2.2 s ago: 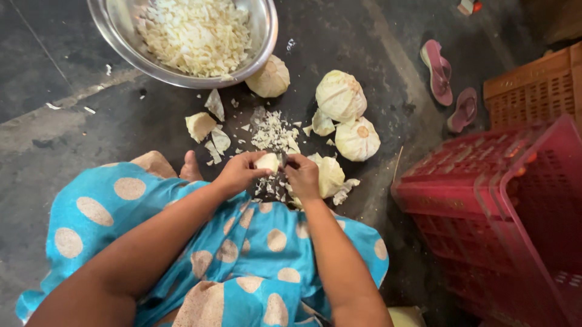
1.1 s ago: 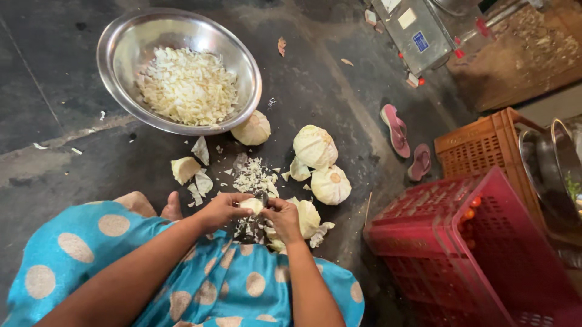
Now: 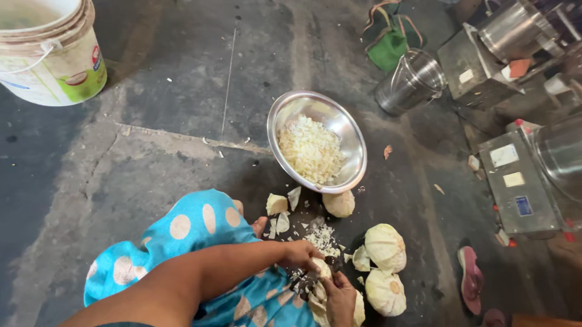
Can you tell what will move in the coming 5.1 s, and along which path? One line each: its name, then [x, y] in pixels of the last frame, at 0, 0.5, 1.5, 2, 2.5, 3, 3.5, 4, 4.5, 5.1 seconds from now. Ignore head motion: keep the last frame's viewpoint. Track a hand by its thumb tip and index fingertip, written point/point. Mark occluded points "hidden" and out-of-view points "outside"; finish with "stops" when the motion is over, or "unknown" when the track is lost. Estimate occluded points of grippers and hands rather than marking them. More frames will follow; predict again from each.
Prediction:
small cabbage piece: [321, 268] [314, 269] [327, 276] [320, 266] [328, 283] [326, 281] [322, 270] [315, 270] [335, 288] [347, 154]
left hand: [318, 271]/[324, 265] [310, 277]/[315, 268] [324, 279]/[331, 269] [318, 272]/[324, 266] [321, 285]/[330, 278] [323, 284]/[332, 270] [321, 276]/[326, 265] [314, 271]/[317, 268] [330, 283]/[326, 289] [350, 166]/[348, 154]
right hand: [324, 277]/[325, 269] [323, 285]/[326, 282] [332, 286]/[334, 274] [326, 282]/[331, 272] [329, 293]/[332, 281] [330, 289]/[335, 274] [325, 285]/[331, 270] [319, 281]/[325, 272] [330, 292]/[335, 280] [406, 202]/[405, 196]

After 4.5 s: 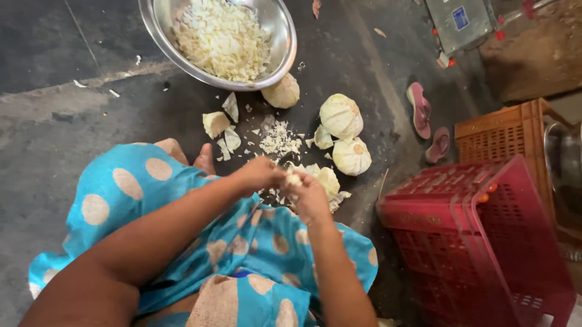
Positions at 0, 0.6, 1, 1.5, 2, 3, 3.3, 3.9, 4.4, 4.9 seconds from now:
small cabbage piece: [291, 178] [245, 27] [282, 166] [278, 177] [280, 167] [270, 159] [279, 168] [278, 159] [277, 161] [273, 161]
left hand: [284, 176]/[284, 183] [254, 42]/[246, 27] [281, 172]/[287, 158] [275, 173]/[279, 167] [278, 170]/[282, 155] [272, 164]/[269, 149] [279, 170]/[280, 157] [280, 166]/[278, 152] [279, 168]/[277, 152] [274, 169]/[273, 153]
right hand: [288, 183]/[289, 171] [327, 61]/[324, 55] [297, 189]/[296, 178] [280, 189]/[286, 172] [284, 181]/[288, 169] [277, 170]/[284, 168] [282, 177]/[285, 169] [284, 172]/[288, 165] [282, 172]/[287, 167] [279, 172]/[287, 166]

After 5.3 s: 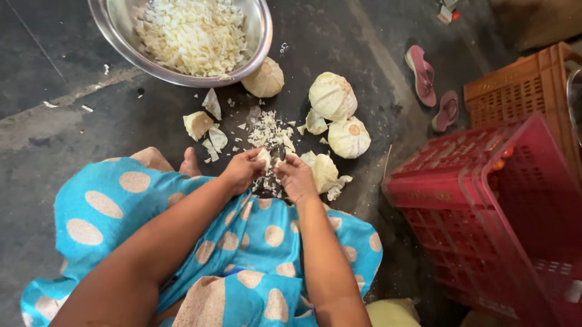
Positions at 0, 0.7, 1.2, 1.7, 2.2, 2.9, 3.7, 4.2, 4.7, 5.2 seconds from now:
small cabbage piece: [264, 158] [270, 167] [272, 162] [267, 153] [264, 153] [272, 162] [273, 159] [275, 163] [268, 153] [276, 163]
left hand: [264, 161]/[268, 150] [267, 169]/[272, 164] [269, 171]/[274, 153] [269, 163]/[271, 150] [266, 159]/[270, 153] [271, 169]/[275, 156] [268, 168]/[273, 156] [270, 170]/[272, 155] [268, 160]/[270, 152] [269, 170]/[273, 156]
right hand: [281, 164]/[283, 157] [275, 174]/[278, 163] [277, 170]/[278, 157] [275, 161]/[278, 150] [271, 161]/[276, 153] [276, 169]/[276, 159] [275, 166]/[276, 155] [279, 169]/[278, 155] [276, 161]/[279, 147] [276, 172]/[278, 158]

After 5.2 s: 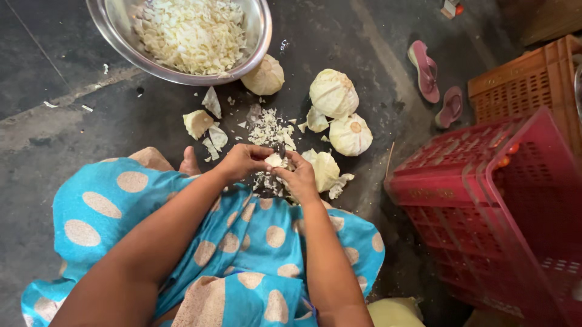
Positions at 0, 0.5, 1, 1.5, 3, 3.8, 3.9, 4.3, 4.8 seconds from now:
small cabbage piece: [274, 161] [271, 158] [268, 154] [276, 161] [240, 122] [266, 159] [268, 158] [272, 156] [270, 153]
left hand: [267, 168]/[272, 154] [270, 164]/[270, 150] [267, 161]/[270, 151] [269, 168]/[273, 156] [239, 135]/[241, 120] [266, 159]/[268, 152] [266, 159]/[267, 153] [268, 156]/[267, 151] [266, 152]/[267, 149]
right hand: [274, 170]/[276, 155] [276, 162]/[277, 149] [270, 160]/[274, 147] [275, 168]/[276, 155] [265, 123]/[269, 103] [285, 171]/[288, 162] [278, 172]/[283, 159] [272, 161]/[276, 159] [269, 157]/[276, 154]

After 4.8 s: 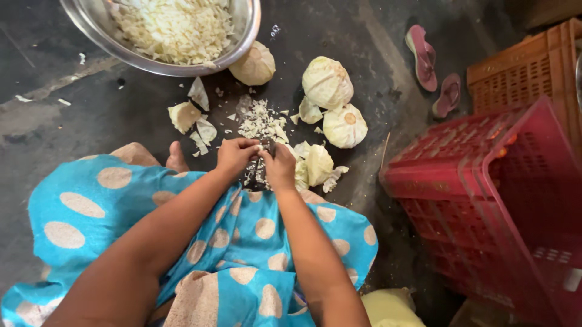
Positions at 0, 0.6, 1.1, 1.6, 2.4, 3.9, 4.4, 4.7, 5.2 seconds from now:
small cabbage piece: [261, 148] [266, 153] [265, 154] [286, 179] hidden hidden hidden hidden hidden
pale cabbage wedge: [184, 116] [184, 116] [184, 116] [189, 116] [197, 115] [254, 164] [257, 156] [255, 152] [252, 147]
left hand: [257, 148]/[259, 144] [263, 152]/[262, 148] [263, 155]/[262, 151] [196, 108]/[188, 100] [196, 121]/[185, 110] [254, 155]/[258, 137] [257, 153]/[258, 143] [257, 150]/[257, 140] [252, 144]/[253, 135]
right hand: [260, 153]/[268, 149] [268, 156]/[271, 149] [266, 159]/[267, 152] [283, 184]/[281, 178] [208, 307]/[190, 292] [263, 174]/[266, 157] [267, 164]/[269, 150] [267, 158]/[269, 148] [262, 153]/[268, 143]

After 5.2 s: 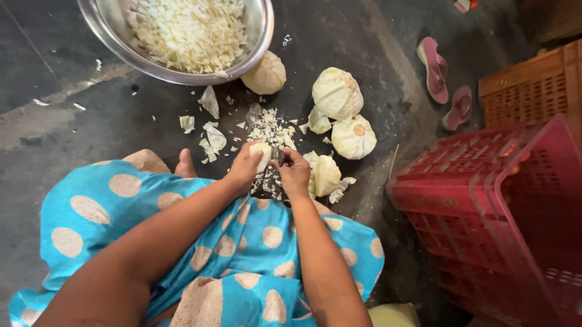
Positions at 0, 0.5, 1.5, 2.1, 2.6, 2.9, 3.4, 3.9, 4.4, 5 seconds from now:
pale cabbage wedge: [261, 155] [269, 165] [271, 162] [260, 154] [267, 169] [267, 167] [266, 165] [260, 157] [268, 165] [261, 163]
left hand: [261, 152]/[262, 143] [269, 163]/[274, 155] [269, 160]/[273, 153] [261, 154]/[256, 145] [266, 165]/[272, 161] [266, 165]/[266, 156] [265, 164]/[262, 154] [262, 155]/[258, 148] [267, 166]/[271, 154] [262, 163]/[261, 154]
right hand: [271, 161]/[277, 151] [273, 177]/[278, 162] [274, 174]/[279, 160] [270, 164]/[274, 153] [270, 179]/[274, 165] [271, 178]/[277, 163] [272, 175]/[275, 164] [269, 168]/[274, 155] [272, 176]/[277, 161] [268, 170]/[272, 161]

